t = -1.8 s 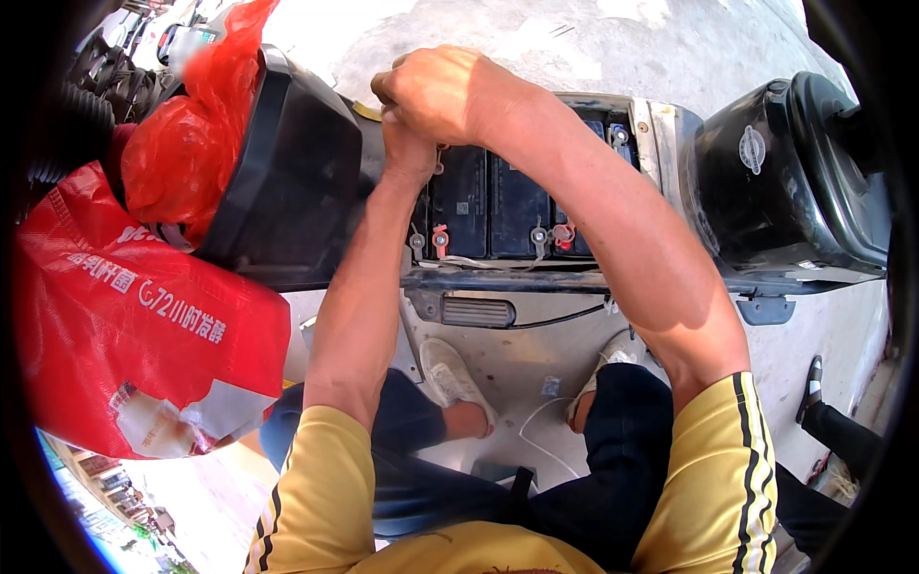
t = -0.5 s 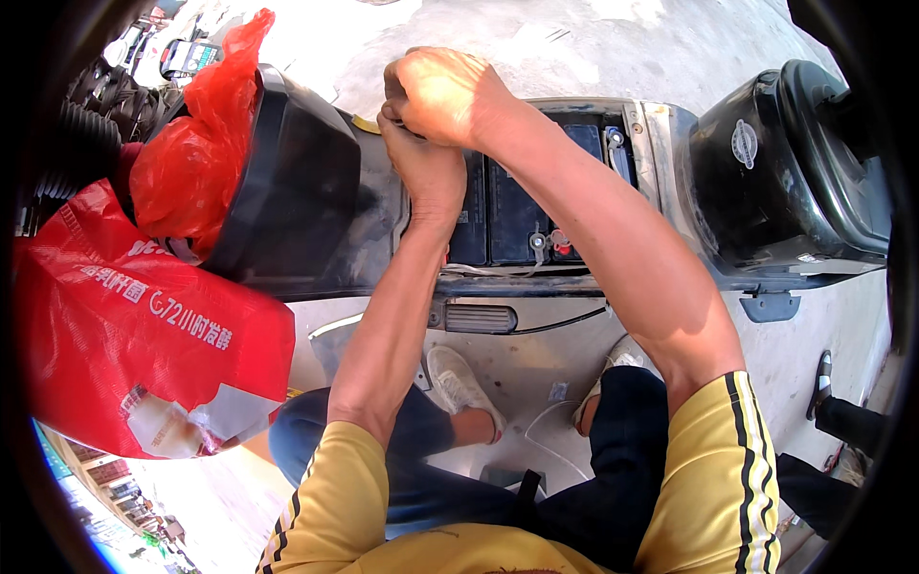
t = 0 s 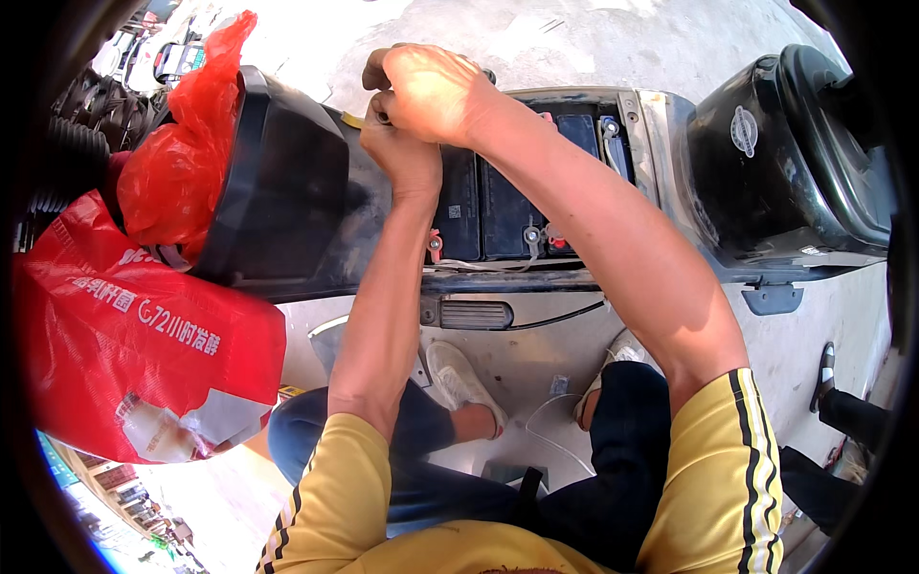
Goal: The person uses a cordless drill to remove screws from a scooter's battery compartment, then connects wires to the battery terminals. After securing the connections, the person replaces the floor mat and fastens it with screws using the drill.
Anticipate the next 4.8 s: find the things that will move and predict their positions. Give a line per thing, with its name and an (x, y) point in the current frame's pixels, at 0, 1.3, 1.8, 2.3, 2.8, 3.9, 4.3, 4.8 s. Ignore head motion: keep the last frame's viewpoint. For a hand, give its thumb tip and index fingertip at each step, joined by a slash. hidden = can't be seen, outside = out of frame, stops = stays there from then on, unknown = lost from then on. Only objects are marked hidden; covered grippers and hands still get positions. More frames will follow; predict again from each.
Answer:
black socket screwdriver bit: (383, 116) (385, 117) (378, 119) (379, 116) (380, 118) (415, 130) (395, 122) (405, 129)
left hand: (414, 89)/(415, 96) (389, 82)/(383, 114) (384, 90)/(383, 118) (381, 92)/(382, 116) (385, 93)/(386, 119) (386, 95)/(406, 95) (389, 93)/(396, 89) (384, 99)/(402, 97)
right hand: (388, 98)/(386, 88) (450, 145)/(443, 139) (452, 146)/(441, 138) (454, 145)/(442, 138) (448, 145)/(445, 143) (452, 147)/(443, 140) (451, 146)/(447, 143) (453, 147)/(442, 137)

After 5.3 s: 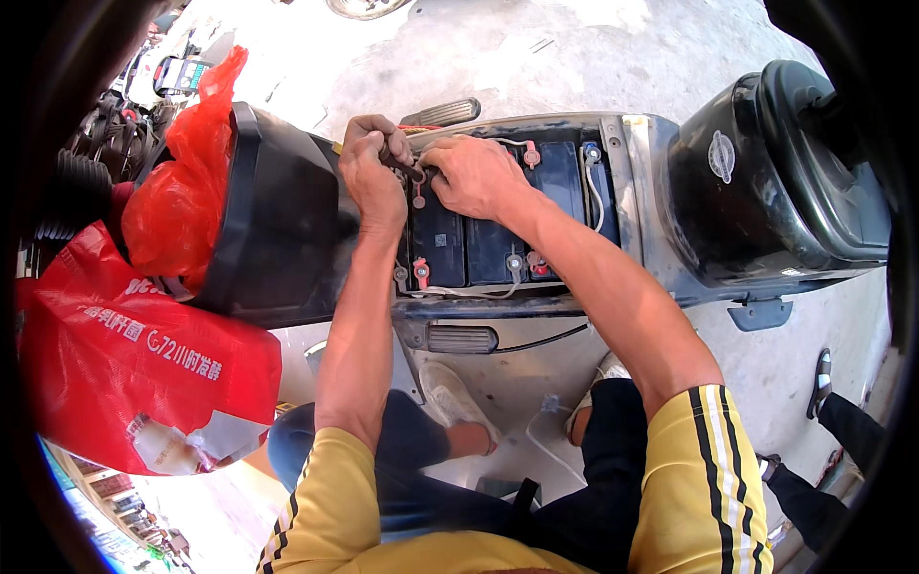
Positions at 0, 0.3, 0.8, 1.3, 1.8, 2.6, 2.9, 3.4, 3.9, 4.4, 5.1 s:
black socket screwdriver bit: (391, 158) (378, 145) (385, 140) (378, 145) (411, 170) (377, 148) (387, 155) (401, 164) (408, 171) (404, 166) (408, 172)

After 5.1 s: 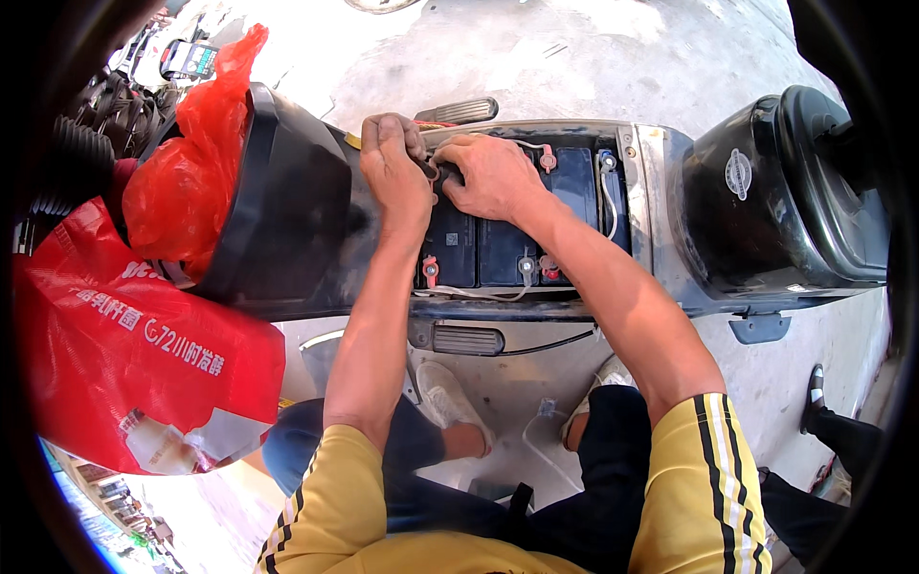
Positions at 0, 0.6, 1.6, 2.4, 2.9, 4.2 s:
black socket screwdriver bit: (424, 166) hidden hidden hidden (384, 133) (386, 134)
left hand: (395, 112)/(407, 132) (409, 105)/(401, 143) (423, 106)/(405, 143) (415, 103)/(407, 140) (414, 136)/(410, 138) (413, 143)/(412, 142)
right hand: (454, 180)/(446, 161) (455, 181)/(448, 161) (456, 176)/(452, 161) (457, 170)/(454, 160) (714, 350)/(720, 334) (653, 422)/(677, 400)

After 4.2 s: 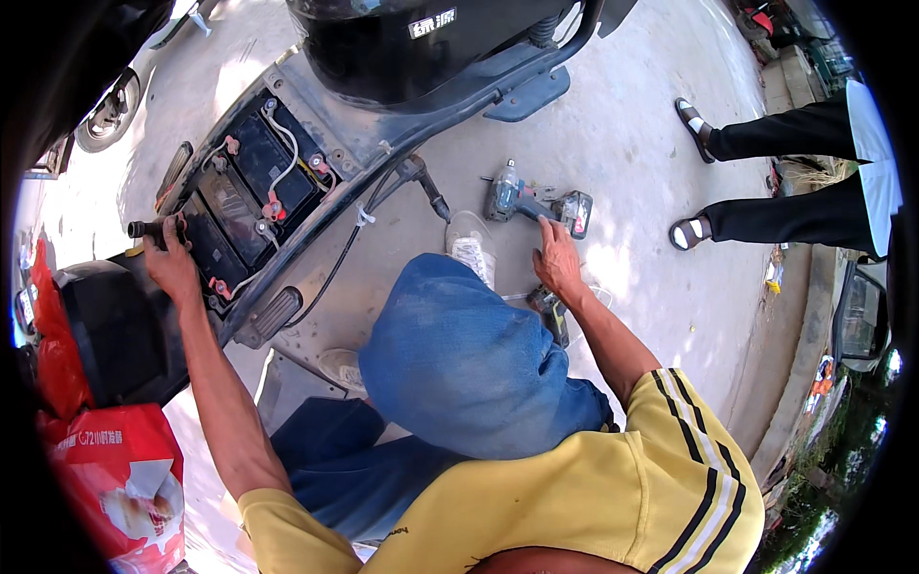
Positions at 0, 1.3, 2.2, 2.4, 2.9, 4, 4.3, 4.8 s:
black socket screwdriver bit: (149, 230) (172, 203) (177, 201) (177, 210) (161, 223) (159, 226) (162, 220) (163, 231)
cordless impact drill: (528, 205) (159, 175) (129, 142) (120, 161) (127, 179) (121, 184) (132, 166) (121, 185)
left hand: (167, 218)/(169, 218) (182, 207)/(174, 207) (185, 202)/(178, 203) (184, 205)/(178, 205) (182, 204)/(177, 208) (179, 207)/(178, 210) (179, 207)/(179, 209) (186, 211)/(182, 205)
right hand: (541, 250)/(544, 217) (163, 212)/(179, 190) (157, 145)/(149, 148) (144, 150)/(133, 161) (151, 193)/(149, 182) (153, 178)/(146, 173) (161, 164)/(155, 157) (149, 185)/(135, 169)

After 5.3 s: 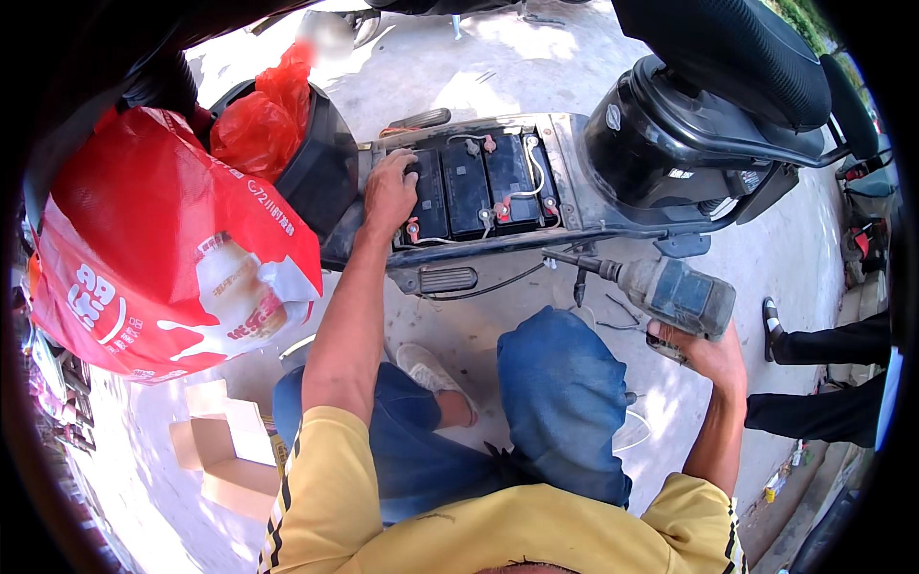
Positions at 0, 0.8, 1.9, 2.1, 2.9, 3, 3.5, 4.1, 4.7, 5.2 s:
black socket screwdriver bit: (583, 263) (650, 364) hidden hidden hidden hidden hidden hidden hidden hidden
cordless impact drill: (684, 309) (631, 401) hidden hidden hidden hidden hidden hidden hidden hidden
black ribbed floor mat panel: hidden hidden (337, 372) (337, 372) (323, 366) (334, 355) (398, 441) (558, 349) (536, 227) (492, 189)
left hand: (414, 174)/(414, 159) (439, 186)/(419, 167) (409, 411)/(389, 413) (385, 394)/(384, 400) (321, 367)/(328, 366) (315, 378)/(325, 374) (384, 469)/(400, 455) (547, 472)/(564, 436) (415, 280)/(409, 273) (377, 241)/(386, 238)
right hand: (651, 329)/(665, 297) (628, 410)/(637, 396) (648, 383)/(656, 370) (651, 388)/(660, 373) (758, 379)/(770, 365) (804, 365)/(819, 350) (520, 431)/(530, 372) (713, 396)/(710, 347) (650, 217)/(633, 190) (571, 166)/(558, 158)

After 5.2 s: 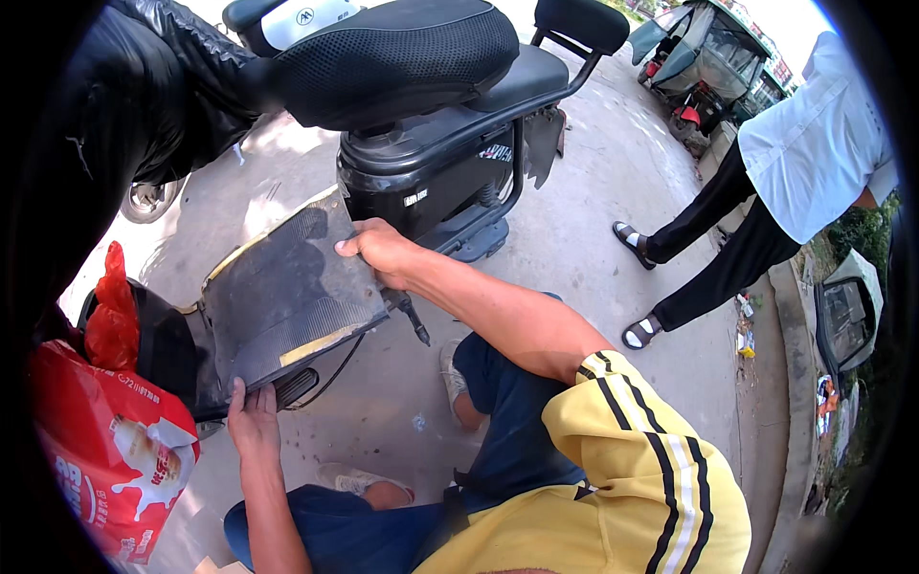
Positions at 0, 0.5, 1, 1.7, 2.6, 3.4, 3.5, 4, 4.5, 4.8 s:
black ribbed floor mat panel: (292, 296) (277, 299) (275, 299) (272, 292) (269, 288) (272, 291) (272, 300) (280, 296) (283, 293) (289, 299)
left hand: (233, 378)/(241, 372) (234, 374)/(232, 367) (241, 367)/(239, 360) (255, 357)/(258, 354) (250, 361)/(274, 361) (255, 362)/(280, 363) (254, 368)/(277, 369) (301, 359)/(321, 375) (299, 260)/(280, 247) (313, 233)/(289, 219)
right hand: (335, 246)/(328, 242) (340, 274)/(349, 259) (353, 349)/(331, 305) (355, 271)/(359, 247) (354, 263)/(351, 239) (357, 266)/(355, 238) (358, 277)/(361, 259) (364, 298)/(368, 275) (384, 310)/(372, 285) (395, 326)/(374, 293)

